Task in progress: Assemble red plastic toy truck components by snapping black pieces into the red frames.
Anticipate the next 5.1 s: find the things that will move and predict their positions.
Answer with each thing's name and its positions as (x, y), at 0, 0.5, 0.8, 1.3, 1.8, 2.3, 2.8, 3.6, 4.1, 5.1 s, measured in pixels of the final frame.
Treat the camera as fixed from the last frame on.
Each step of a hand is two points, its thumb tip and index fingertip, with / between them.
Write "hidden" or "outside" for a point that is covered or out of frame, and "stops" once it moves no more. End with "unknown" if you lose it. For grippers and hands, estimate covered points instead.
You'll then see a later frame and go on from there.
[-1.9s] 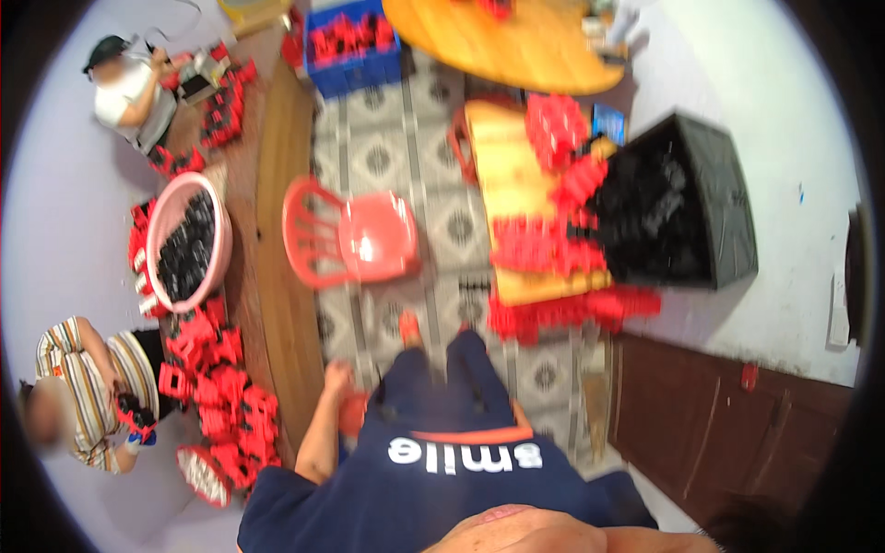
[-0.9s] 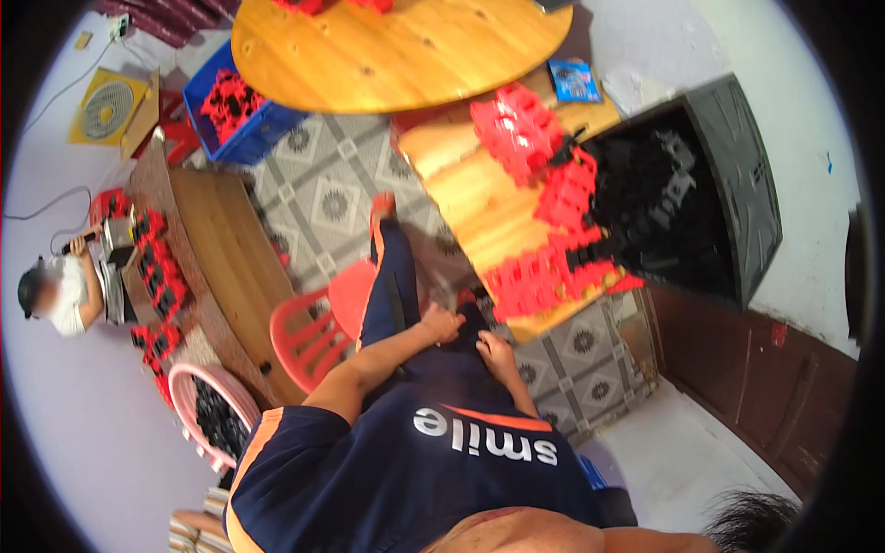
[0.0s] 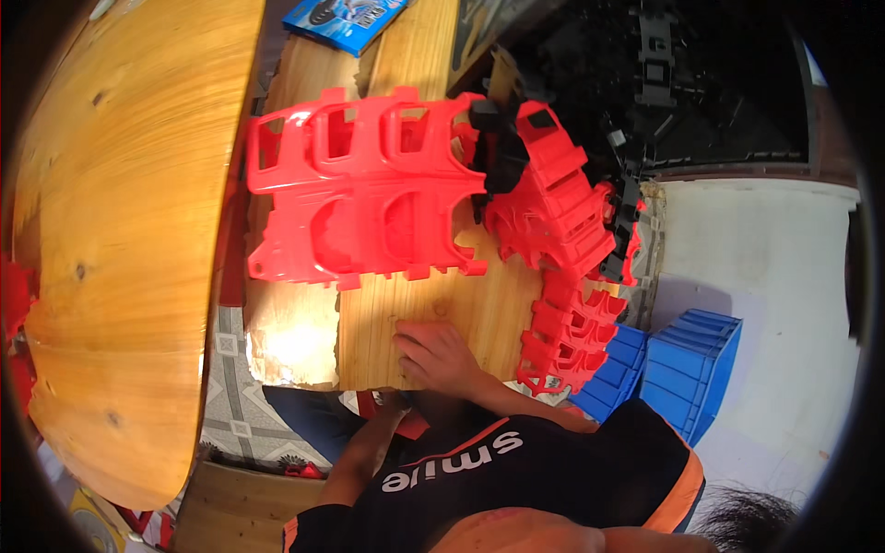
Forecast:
red plastic truck frame: (556, 365) (556, 365) (556, 365) (529, 361) (510, 339) (482, 411) (472, 419) (437, 453) (427, 470) (336, 508)
red plastic truck frame: (567, 335) (567, 335) (567, 335) (509, 351) (469, 338) (476, 362) stops
red plastic truck frame: (575, 304) (575, 304) (575, 304) (481, 334) (417, 329) (442, 385) stops
black plastic chassis piece: (622, 228) (622, 228) (622, 228) (622, 228) (622, 228) (619, 239) (620, 227) (454, 402) (418, 415) (311, 441)
left hand: (417, 395)/(413, 381) (406, 410)/(402, 384) (447, 452)/(453, 405) (477, 376)/(461, 338) (469, 379)/(479, 345) (472, 439)/(457, 366) (422, 444)/(423, 378) (399, 474)/(386, 397) (401, 458)/(348, 404) (246, 514)/(254, 451)
right hand: (408, 357)/(403, 337) (413, 363)/(412, 352) (586, 373)/(601, 371) (564, 364)/(568, 337) (507, 361)/(522, 329) (634, 280)/(632, 266) (656, 245)/(660, 231) (485, 449)/(506, 446) (419, 470)/(415, 448) (391, 514)/(345, 468)

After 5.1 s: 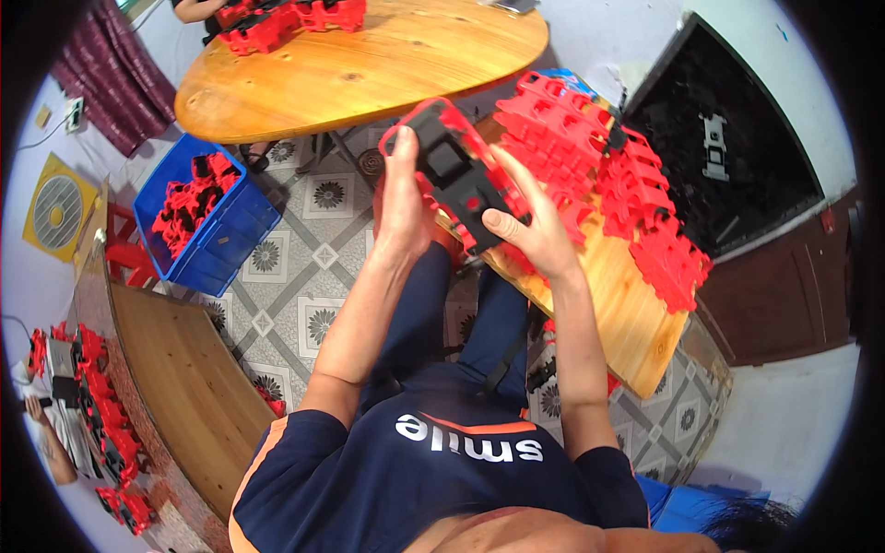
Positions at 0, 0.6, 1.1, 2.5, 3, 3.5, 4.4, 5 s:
red plastic truck frame: (451, 180) (341, 105) (285, 31) hidden hidden hidden hidden hidden
red plastic truck frame: (581, 214) (581, 214) (581, 214) (554, 282) (515, 271) (506, 271) (497, 282) (471, 215)
black plastic chassis piece: (456, 177) (349, 103) (277, 9) hidden hidden hidden hidden hidden
black plastic chassis piece: hidden hidden hidden hidden (615, 293) (592, 286) (506, 278) (475, 217)
left hand: (395, 130)/(443, 128) (351, 113)/(296, 91) (251, 55)/(239, 53) (535, 275)/(537, 245) (490, 257)/(491, 224) (481, 259)/(480, 229) (496, 267)/(484, 222) (456, 205)/(399, 162)
right hand: (481, 215)/(497, 151) (478, 193)/(508, 119) (576, 322)/(572, 312) (713, 207)/(721, 193) (620, 302)/(646, 288) (585, 301)/(593, 287) (519, 315)/(528, 285) (495, 281)/(513, 214)

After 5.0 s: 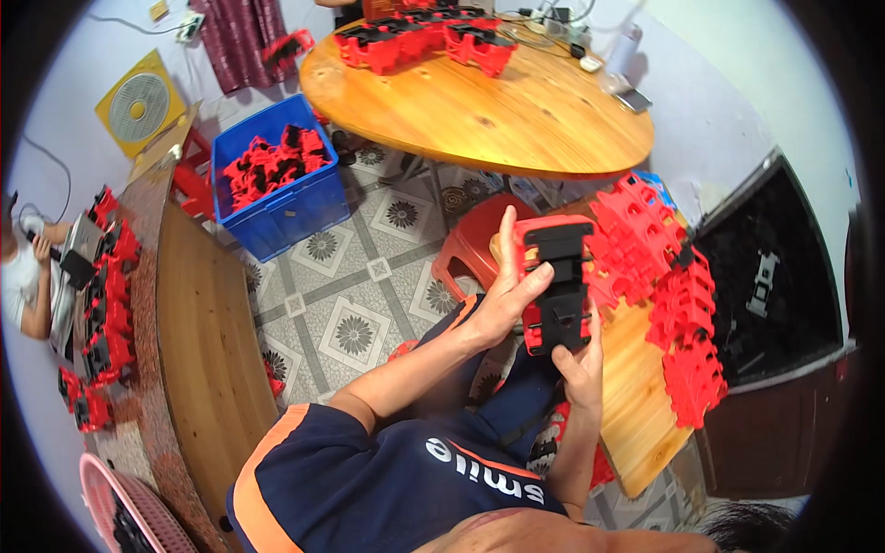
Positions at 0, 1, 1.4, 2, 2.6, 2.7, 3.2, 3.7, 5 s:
red plastic truck frame: (556, 283) (406, 53) hidden hidden hidden hidden hidden hidden hidden
red plastic truck frame: (616, 298) (616, 298) (594, 295) (566, 318) (551, 310) (549, 312) (548, 317) (554, 323) (366, 28)
black plastic chassis piece: (559, 286) (410, 40) hidden hidden hidden hidden hidden hidden hidden
black plastic chassis piece: hidden hidden hidden (747, 333) (626, 346) (620, 345) (573, 329) (561, 331) (365, 15)
left hand: (553, 271)/(507, 213) (461, 34)/(416, 47) (590, 305)/(574, 253) (539, 307)/(533, 282) (527, 301)/(523, 274) (528, 304)/(521, 270) (544, 323)/(534, 276) (546, 328)/(554, 282) (380, 22)/(363, 36)
right hand: (558, 346)/(585, 294) (598, 374)/(617, 358) (549, 347)/(564, 337) (753, 346)/(754, 340) (615, 362)/(631, 350) (609, 360)/(623, 347) (562, 365)/(576, 340) (553, 366)/(567, 342) (558, 374)/(554, 359)

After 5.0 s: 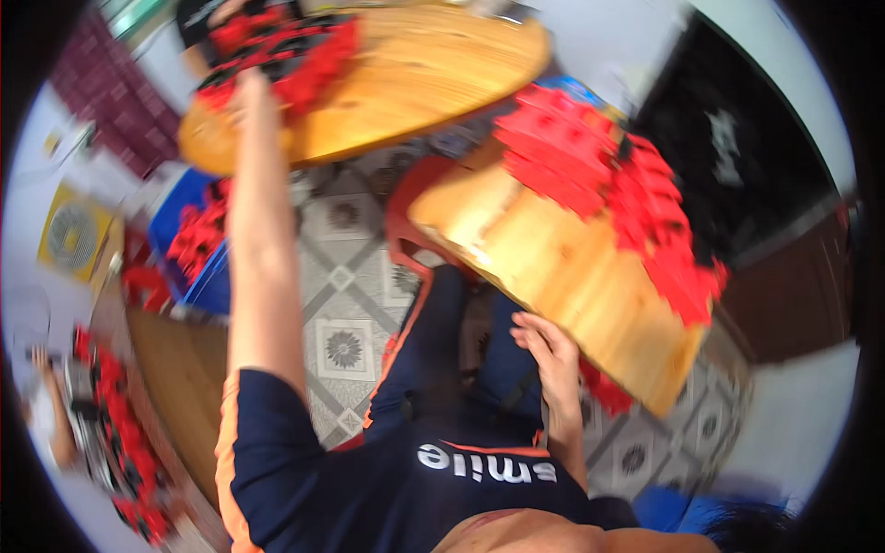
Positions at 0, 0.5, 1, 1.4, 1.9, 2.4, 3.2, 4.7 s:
red plastic truck frame: (694, 294) (694, 294) (694, 294) (694, 294) (738, 346) (550, 313) (509, 297) (504, 62)
black plastic chassis piece: (704, 249) (704, 249) (727, 288) (672, 326) (642, 298) (638, 297) (534, 291) (514, 47)
left hand: (274, 65)/(267, 82) (633, 275)/(644, 238) (651, 321)/(670, 278) (652, 351)/(676, 325) (693, 361)/(721, 301) (544, 318)/(525, 269) (516, 305)/(505, 252) (332, 108)/(260, 110)
right hand: (536, 333)/(530, 319) (720, 307)/(745, 313) (705, 323)/(731, 296) (707, 345)/(721, 341) (710, 379)/(716, 374) (646, 299)/(656, 300) (530, 332)/(533, 309) (534, 60)/(533, 65)

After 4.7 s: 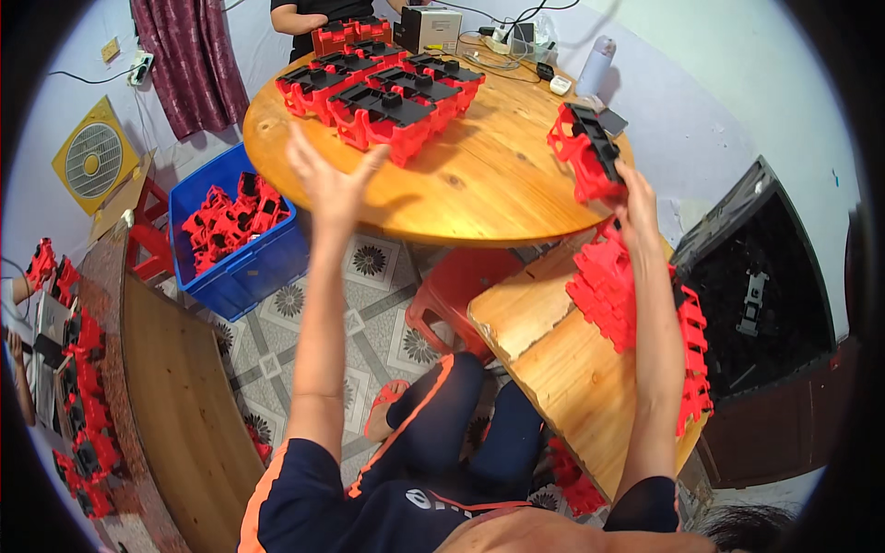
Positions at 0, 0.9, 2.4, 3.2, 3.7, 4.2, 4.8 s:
red plastic truck frame: (581, 155) (478, 81) hidden hidden hidden hidden hidden
red plastic truck frame: hidden hidden (626, 436) (547, 406) (543, 404) (531, 404) (538, 424)
black plastic chassis piece: (595, 140) (468, 63) hidden hidden hidden hidden hidden
black plastic chassis piece: hidden hidden hidden (634, 448) (628, 438) (570, 412) (548, 428)
left hand: (385, 153)/(292, 123) (345, 127)/(302, 87) (640, 459)/(637, 417) (533, 396)/(552, 380) (534, 392)/(539, 373) (538, 403)/(537, 366) (553, 417)/(542, 359)
right hand: (612, 163)/(606, 165) (477, 47)/(480, 42) (684, 456)/(691, 443) (652, 468)/(651, 464) (632, 456)/(639, 444) (566, 446)/(584, 435) (576, 410)/(592, 397)

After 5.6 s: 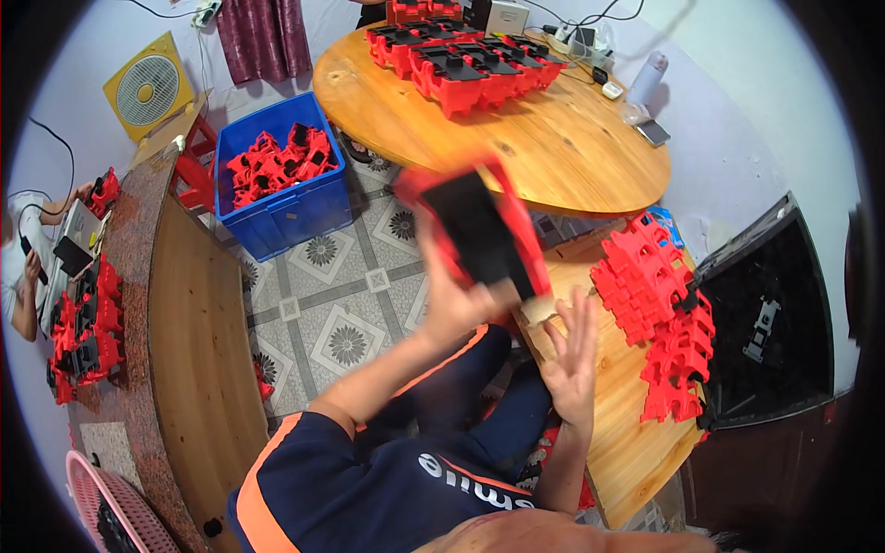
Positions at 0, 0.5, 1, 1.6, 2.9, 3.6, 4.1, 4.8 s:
red plastic truck frame: (473, 232) (394, 67) hidden hidden hidden hidden hidden hidden
red plastic truck frame: (672, 398) (672, 398) (675, 408) (595, 423) (571, 390) (570, 407) (588, 329) (414, 102)
black plastic chassis piece: (474, 232) (405, 49) hidden hidden hidden hidden hidden hidden
black plastic chassis piece: hidden hidden (709, 430) (716, 413) (606, 402) (575, 410) (590, 331) (411, 82)
left hand: (502, 272)/(423, 200) (382, 52)/(390, 46) (603, 232)/(606, 191) (598, 408)/(600, 389) (573, 383)/(578, 350) (582, 392)/(584, 348) (587, 381)/(562, 272) (398, 71)/(382, 70)
right hand: (551, 353)/(589, 300) (570, 422)/(580, 403) (649, 413)/(660, 413) (693, 411)/(707, 407) (583, 424)/(602, 430) (597, 380)/(607, 373) (568, 374)/(604, 340) (565, 370)/(580, 342)

